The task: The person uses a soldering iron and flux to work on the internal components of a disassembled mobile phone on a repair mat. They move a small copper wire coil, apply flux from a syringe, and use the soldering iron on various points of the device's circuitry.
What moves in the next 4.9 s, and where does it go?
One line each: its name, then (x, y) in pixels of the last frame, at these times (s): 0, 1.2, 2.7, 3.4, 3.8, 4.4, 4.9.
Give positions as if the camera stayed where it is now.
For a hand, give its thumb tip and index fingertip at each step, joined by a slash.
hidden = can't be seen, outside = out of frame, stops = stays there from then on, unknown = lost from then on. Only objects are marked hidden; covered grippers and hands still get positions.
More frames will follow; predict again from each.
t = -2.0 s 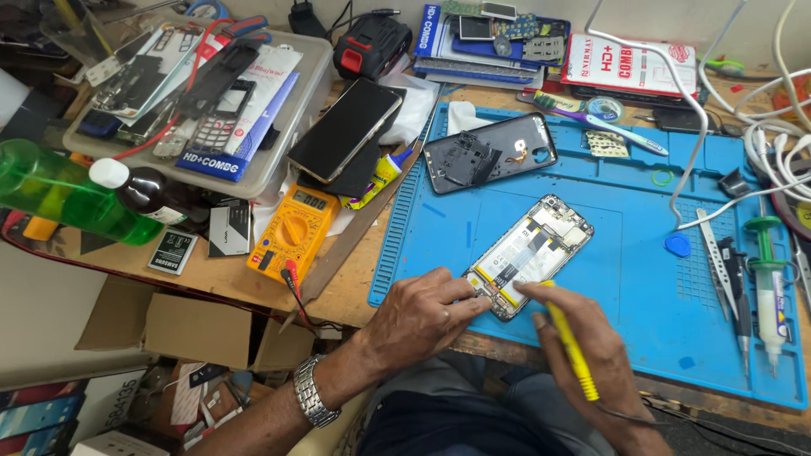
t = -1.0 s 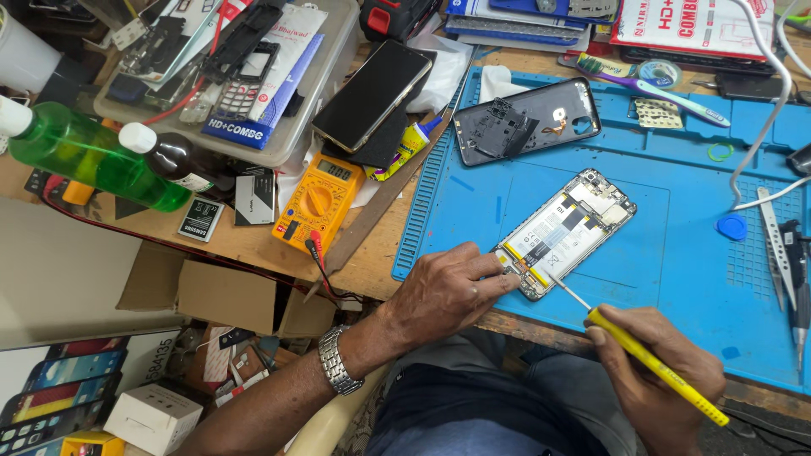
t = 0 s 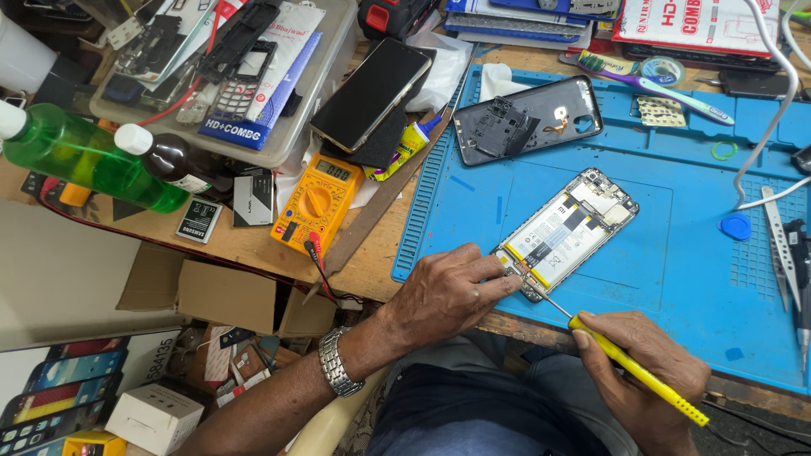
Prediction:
yellow-handled soldering iron: (617, 353) (624, 352) (622, 349) (622, 348) (623, 348) (789, 390) outside
left hand: (506, 297)/(516, 283) (504, 297)/(515, 281) (503, 297)/(518, 279) (503, 296)/(517, 279) (503, 298)/(518, 280) (513, 295)/(536, 277) (482, 284)/(508, 268)
right hand: (579, 331)/(588, 312) (585, 329)/(591, 311) (585, 328)/(589, 310) (586, 327)/(590, 309) (588, 328)/(591, 310) (768, 372)/(763, 365) outside

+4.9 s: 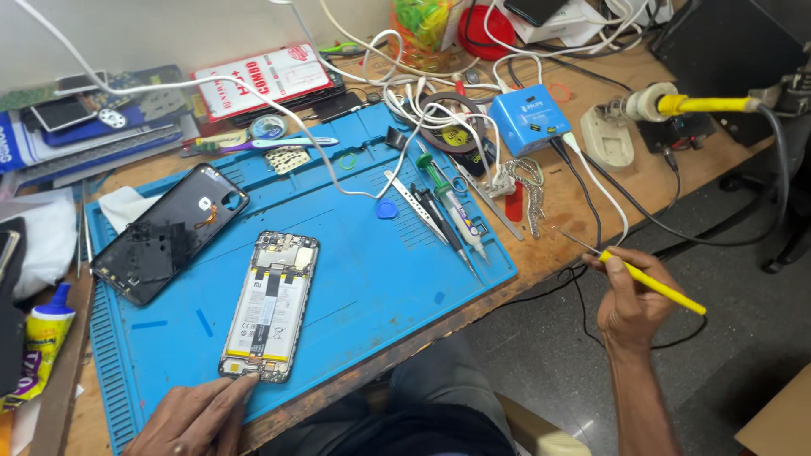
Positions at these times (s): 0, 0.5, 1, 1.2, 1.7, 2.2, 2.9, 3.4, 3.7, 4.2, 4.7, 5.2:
yellow-handled soldering iron: (636, 274) (637, 268) (636, 266) (637, 266) (639, 268) (417, 343) (355, 369) stops
left hand: (239, 405)/(246, 373) (226, 404)/(232, 381) (228, 407)/(232, 382) (228, 406)/(232, 381) (230, 409)/(235, 378) (238, 410)/(239, 384) stops
right hand: (616, 259)/(614, 252) (618, 256)/(613, 258) (616, 256)/(610, 255) (617, 256)/(610, 255) (623, 263)/(619, 264) (387, 336)/(379, 325) (328, 371)/(318, 358) stops

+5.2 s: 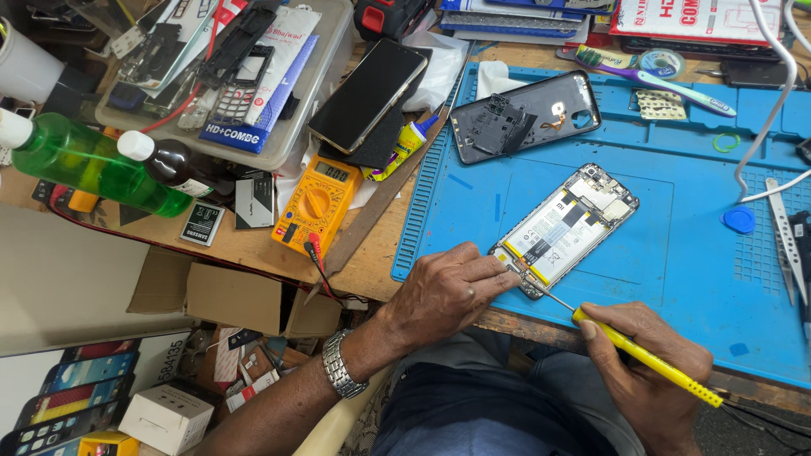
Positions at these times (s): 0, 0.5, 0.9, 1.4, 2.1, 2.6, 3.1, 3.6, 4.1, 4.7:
yellow-handled soldering iron: (623, 342) (624, 342) (623, 342) (627, 342) (623, 342) (627, 340) (623, 340) (624, 340) (627, 340) (669, 353)
right hand: (589, 321)/(590, 303) (591, 322)/(593, 302) (590, 322)/(591, 304) (591, 320)/(594, 302) (589, 320)/(590, 303) (592, 320)/(593, 300) (588, 321)/(590, 301) (590, 320)/(591, 300) (592, 319)/(593, 301) (633, 325)/(633, 314)

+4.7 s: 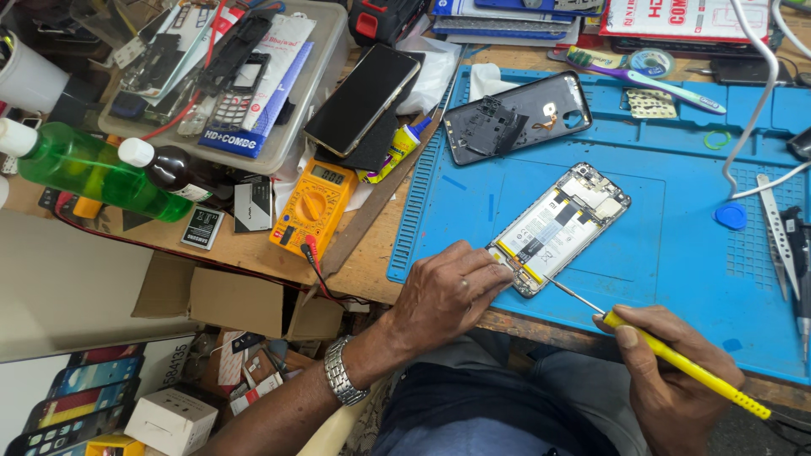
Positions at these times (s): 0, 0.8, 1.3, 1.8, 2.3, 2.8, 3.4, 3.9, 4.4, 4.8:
yellow-handled soldering iron: (661, 350) (659, 370) (650, 368) (653, 367) (659, 367) (687, 368) (660, 350) (609, 315) (561, 300) (561, 302)
left hand: (502, 290)/(510, 271) (537, 313)/(538, 300) (526, 320)/(541, 298) (529, 321)/(539, 299) (528, 320)/(540, 297) (513, 296)/(519, 281) (500, 290)/(505, 273) (502, 292)/(506, 275) (499, 291)/(506, 273) (492, 293)/(508, 275)
right hand: (625, 322)/(625, 311) (618, 343)/(626, 328) (609, 344)/(617, 329) (612, 343)/(621, 328) (617, 343)/(625, 328) (647, 339)/(650, 322) (620, 323)/(623, 304) (580, 314)/(577, 275) (542, 307)/(534, 266) (544, 306)/(534, 269)

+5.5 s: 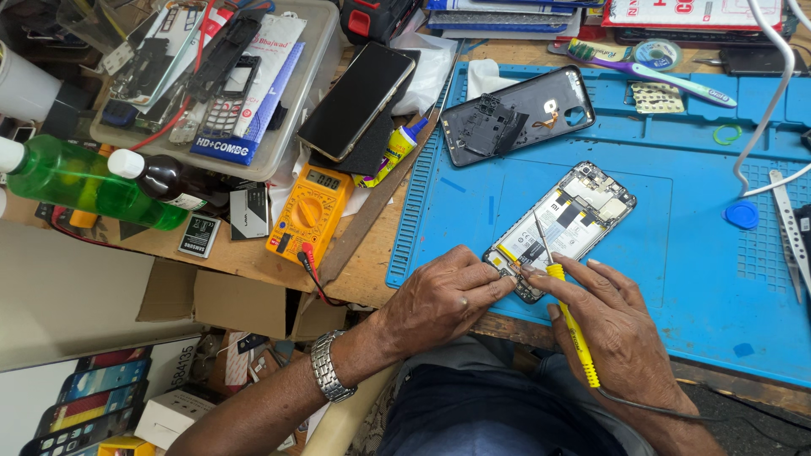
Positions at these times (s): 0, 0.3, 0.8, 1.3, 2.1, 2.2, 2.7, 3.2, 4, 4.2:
yellow-handled soldering iron: (566, 310) (665, 310) (659, 356) (642, 359) (619, 356) stops
right hand: (550, 313)/(538, 277) (633, 310)/(638, 269) (636, 334)/(637, 308) (607, 334)/(613, 310) (583, 334)/(587, 317) stops

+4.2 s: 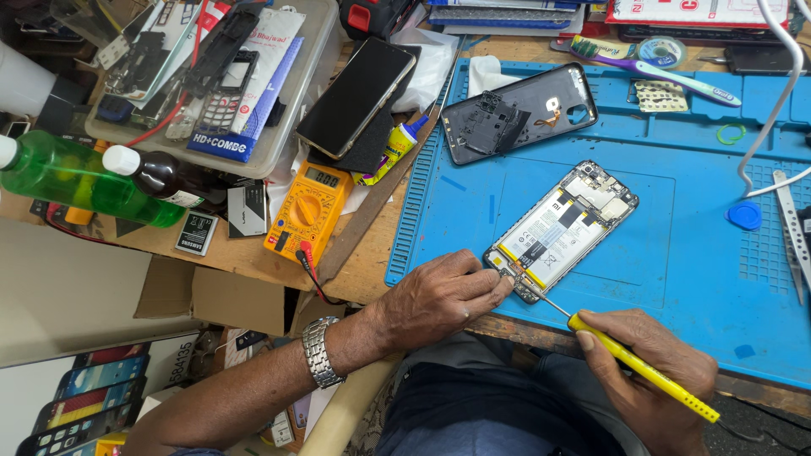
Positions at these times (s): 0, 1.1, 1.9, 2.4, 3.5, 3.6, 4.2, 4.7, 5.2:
yellow-handled soldering iron: (618, 351) (637, 346) (638, 351) (571, 309) outside outside outside outside outside
left hand: (487, 306)/(509, 283) (483, 304)/(509, 279) (484, 306)/(512, 283) (485, 307)/(512, 283) (466, 290)/(500, 272) (459, 289)/(490, 272) (432, 270)/(460, 255) (436, 275)/(466, 258) (468, 290)/(500, 265)
right hand: (585, 331)/(589, 312) (604, 327)/(603, 305) (601, 323)/(601, 301) (547, 319)/(545, 279) outside outside outside outside outside

